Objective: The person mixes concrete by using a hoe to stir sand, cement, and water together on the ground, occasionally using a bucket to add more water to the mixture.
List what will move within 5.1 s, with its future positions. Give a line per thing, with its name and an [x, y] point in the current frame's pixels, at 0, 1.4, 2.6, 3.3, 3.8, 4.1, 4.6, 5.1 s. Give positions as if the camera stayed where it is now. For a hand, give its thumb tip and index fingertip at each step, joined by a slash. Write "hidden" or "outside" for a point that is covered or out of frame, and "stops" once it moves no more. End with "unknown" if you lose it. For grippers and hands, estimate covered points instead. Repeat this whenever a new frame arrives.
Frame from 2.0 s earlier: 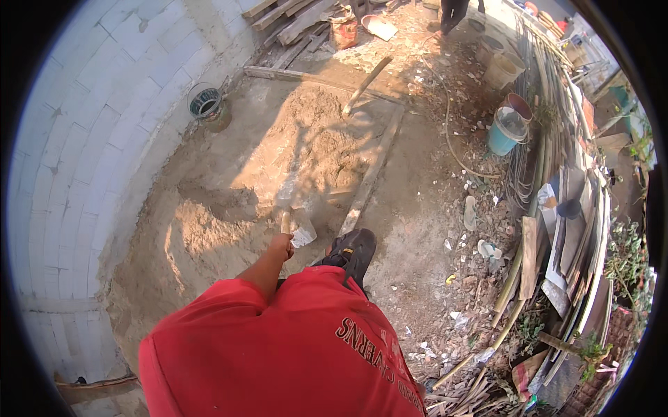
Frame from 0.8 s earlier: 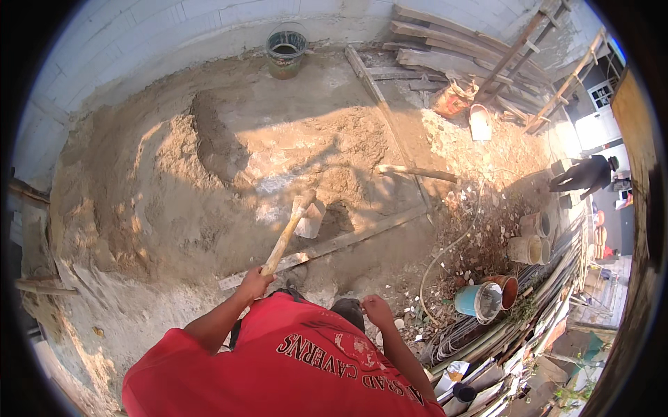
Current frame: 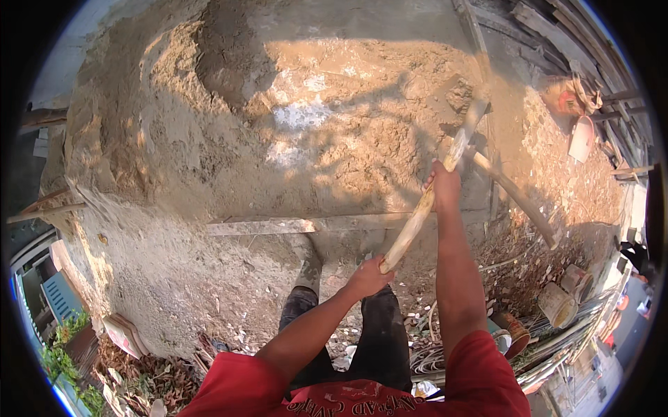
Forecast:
hoe with pale wooden handle: [443, 177] [447, 205] hidden [400, 203] [420, 192] [426, 160] [380, 19] outside
left hand: [393, 274]/[383, 264] [323, 319]/[320, 282] unknown
right hand: [434, 160]/[435, 167] [430, 207]/[437, 209] [401, 274]/[417, 276] [407, 232]/[425, 239] [420, 212]/[431, 219] [418, 189]/[429, 201] [388, 30]/[403, 42] outside

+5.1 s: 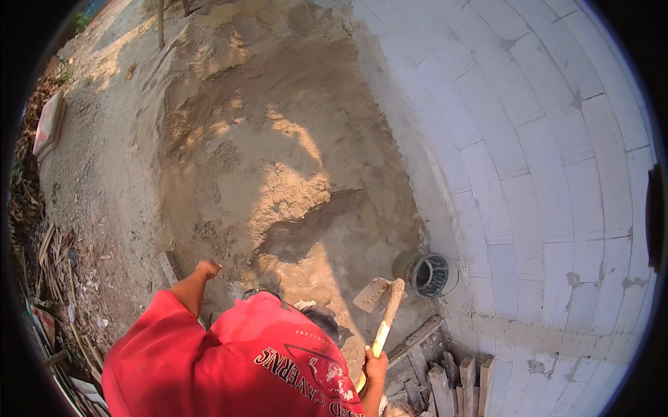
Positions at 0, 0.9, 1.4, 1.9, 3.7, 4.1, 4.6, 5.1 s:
hoe with pale wooden handle: [383, 330] [395, 204] [324, 266] [326, 249] [329, 268] [342, 230] [355, 272] [303, 266]
left hand: [220, 271]/[216, 272] [366, 290]/[358, 289] [327, 314]/[320, 315] [325, 315]/[319, 315] [356, 331]/[355, 336] [347, 298]/[343, 297] [347, 340]/[342, 340] [321, 334]/[316, 337]
right hand: [366, 347]/[369, 352] [385, 204]/[388, 202] [318, 248]/[322, 246] [317, 250]/[321, 248] [323, 272]/[327, 270] [333, 232]/[338, 229] [339, 276]/[344, 270] [296, 268]/[300, 266]

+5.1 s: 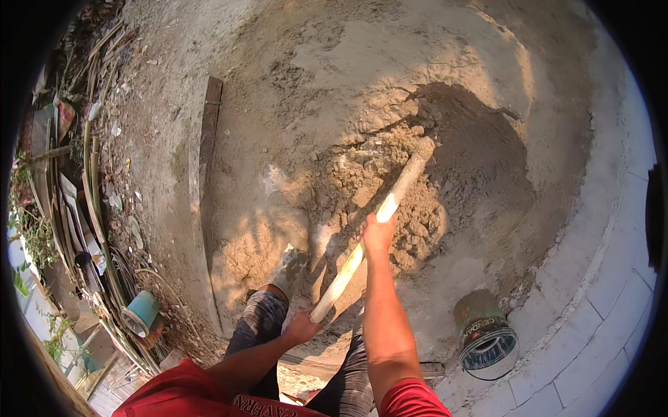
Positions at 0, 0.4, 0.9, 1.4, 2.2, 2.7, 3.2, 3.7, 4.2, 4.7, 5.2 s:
hoe with pale wooden handle: [380, 219] [431, 209] [395, 244] [467, 228] [472, 222] [462, 215] [450, 213] [467, 227] [396, 243] [373, 256] [392, 280]
large teal bucket with handle: [484, 334] [484, 334] [484, 334] [475, 334] [494, 301] [474, 261] [473, 261] [482, 313] [476, 311] stops
small grey pail: [485, 342] [485, 342] [485, 342] [485, 342] [494, 312] [463, 247] [464, 248] [479, 307] [480, 314] stops
left hand: [322, 326]/[314, 319] [348, 308]/[338, 299] [314, 361]/[308, 353] [424, 272]/[408, 273] [435, 259]/[417, 260] [428, 253]/[403, 255] [421, 252]/[400, 243] [434, 271]/[410, 265] [341, 334]/[335, 322] [309, 358]/[303, 344] [340, 368]/[335, 356]
right hand: [369, 217]/[376, 216] [417, 201]/[421, 203] [413, 296]/[417, 285] [467, 366]/[465, 378] [486, 331]/[488, 332] [468, 267]/[485, 267] [476, 272]/[491, 272] [486, 338]/[483, 338] [389, 247]/[401, 241] [353, 263]/[361, 260] [381, 277]/[389, 275]

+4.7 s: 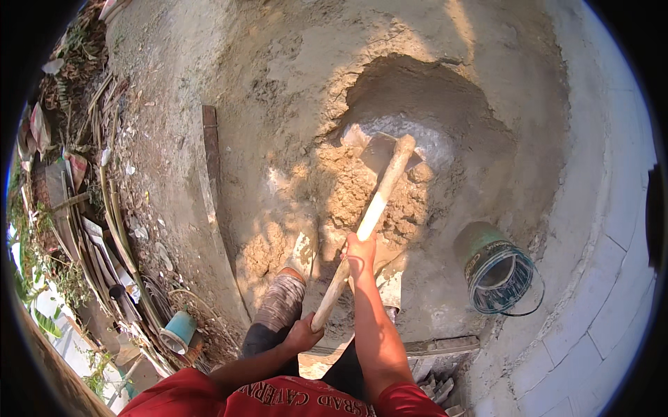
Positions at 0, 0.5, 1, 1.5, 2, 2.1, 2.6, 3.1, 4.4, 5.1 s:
hoe with pale wooden handle: [369, 221] [394, 244] [376, 187] [420, 231] [402, 249] [393, 255] [345, 216] [470, 159] [380, 199] [385, 212]
left hand: [324, 328]/[319, 315] [356, 335]/[352, 326] [352, 297]/[347, 289] [355, 331]/[349, 321] [367, 337]/[360, 328] [351, 347]/[345, 337] [337, 318]/[330, 311] [376, 259]/[371, 245] [349, 297]/[345, 291] [364, 317]/[357, 312]
right hand: [351, 230]/[359, 227] [384, 242]/[393, 241] [368, 193]/[377, 192] [398, 240]/[406, 238] [391, 248]/[395, 248] [380, 259]/[386, 257] [347, 219]/[353, 217] [429, 167]/[445, 162] [353, 212]/[363, 206] [369, 226]/[377, 223]

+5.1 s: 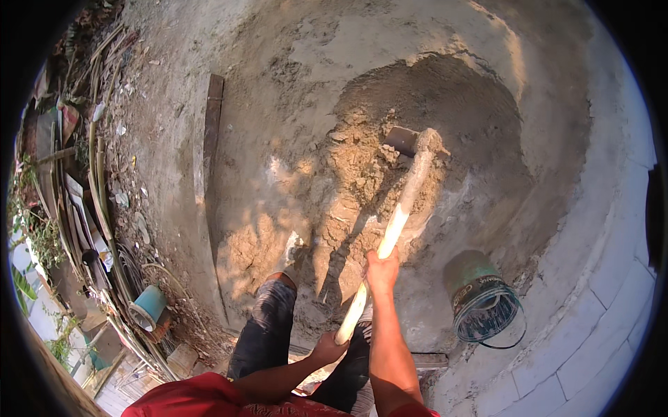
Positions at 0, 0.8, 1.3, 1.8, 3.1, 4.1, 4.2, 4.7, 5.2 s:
hoe with pale wooden handle: [394, 231] [453, 264] [363, 268] [372, 254] [412, 207] [439, 220] [450, 221] [450, 200] [448, 189]
large teal bucket with handle: [481, 299] [481, 299] [481, 299] [481, 299] [481, 299] [475, 301] [483, 308] [472, 252] [471, 243]
small grey pail: [494, 306] [494, 306] [494, 306] [494, 306] [494, 306] [489, 302] [497, 312] [483, 254] [467, 228]
left hand: [353, 334]/[345, 327] [356, 329]/[352, 316] [301, 366]/[293, 354] [338, 358]/[330, 351] [353, 288]/[346, 278] [383, 271]/[371, 251] [408, 253]/[393, 231] [403, 220]/[385, 192] [411, 210]/[390, 183]
right hand: [377, 245]/[385, 243] [440, 254]/[443, 256] [348, 268]/[351, 269] [360, 252]/[363, 251] [405, 199]/[405, 202] [469, 327]/[470, 326] [472, 331]/[475, 330] [456, 247]/[472, 251] [450, 236]/[468, 240]

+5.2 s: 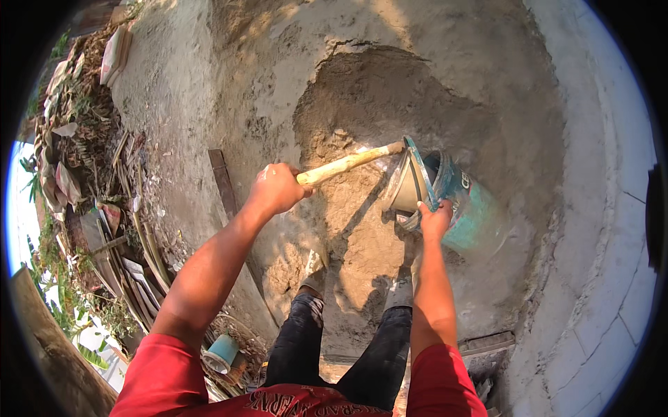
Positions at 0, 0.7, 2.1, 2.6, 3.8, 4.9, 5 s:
hoe with pale wooden handle: [345, 164] [366, 203] [352, 189] [355, 220] [286, 171] [436, 241] [449, 237]
large teal bucket with handle: [451, 202] [513, 261] [509, 252] stops
small grey pail: [407, 188] [443, 217] [510, 306] [499, 255] hidden hidden hidden
left hand: [312, 193]/[296, 181] [336, 252]/[320, 237] [316, 236]/[304, 221] [330, 316]/[325, 311] [350, 274]/[352, 275] [367, 326]/[365, 318] [373, 318]/[371, 308]
right hand: [420, 205]/[443, 201] [532, 288]/[539, 285] [491, 332]/[499, 334] [351, 220]/[362, 220] [276, 180]/[287, 169] [411, 240]/[423, 239] [426, 231]/[439, 232]

